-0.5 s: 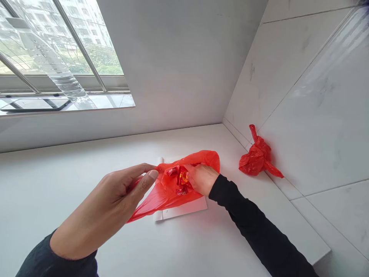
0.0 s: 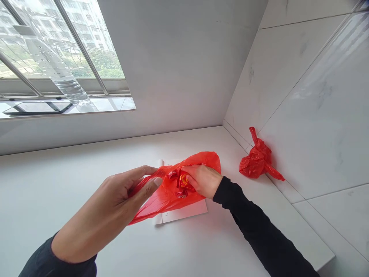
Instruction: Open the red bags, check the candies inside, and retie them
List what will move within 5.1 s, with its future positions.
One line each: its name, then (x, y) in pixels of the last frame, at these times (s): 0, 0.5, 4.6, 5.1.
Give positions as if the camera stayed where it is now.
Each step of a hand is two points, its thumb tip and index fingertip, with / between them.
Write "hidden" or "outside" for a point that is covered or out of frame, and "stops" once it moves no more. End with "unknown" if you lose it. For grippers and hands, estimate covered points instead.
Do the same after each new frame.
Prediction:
red plastic bag of candies: (180, 185) (181, 187) (190, 216) (181, 213)
left hand: (164, 180)/(159, 186) (162, 179)/(160, 180) (203, 187)/(195, 212) (190, 167)/(183, 201)
right hand: (189, 176)/(182, 173) (180, 183)/(171, 175) (191, 190)/(183, 177) (194, 165)/(191, 165)

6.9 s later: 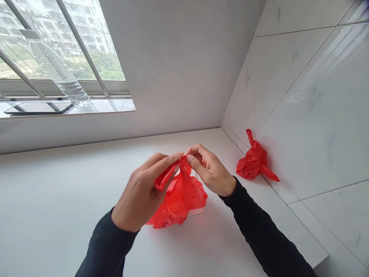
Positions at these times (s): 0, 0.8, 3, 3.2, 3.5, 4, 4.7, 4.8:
red plastic bag of candies: (178, 196) (178, 181) hidden hidden hidden hidden hidden hidden
red plastic bag of candies: (253, 162) (253, 162) (253, 162) (253, 162) (253, 162) (248, 159) (163, 184) (163, 184)
left hand: (166, 173)/(185, 156) (161, 160)/(163, 178) unknown
right hand: (188, 157)/(186, 160) (200, 145)/(194, 149) unknown

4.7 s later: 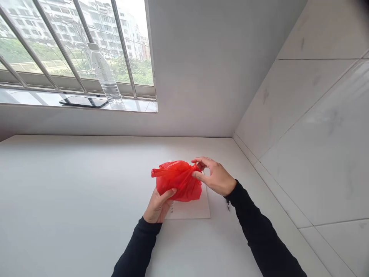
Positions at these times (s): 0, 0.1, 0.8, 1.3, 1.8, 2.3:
red plastic bag of candies: (179, 181) (179, 182) (178, 190) (181, 187) (184, 190) (183, 199)
left hand: (175, 186)/(175, 174) (173, 185)/(176, 175) (162, 182)/(158, 177) (156, 181)/(153, 182) (172, 191)/(172, 175) (156, 186)/(162, 183)
right hand: (194, 174)/(191, 165) (196, 175)/(192, 168) (198, 177)/(200, 180) (205, 172)/(205, 173) (208, 194)/(208, 188) (202, 199)/(206, 223)

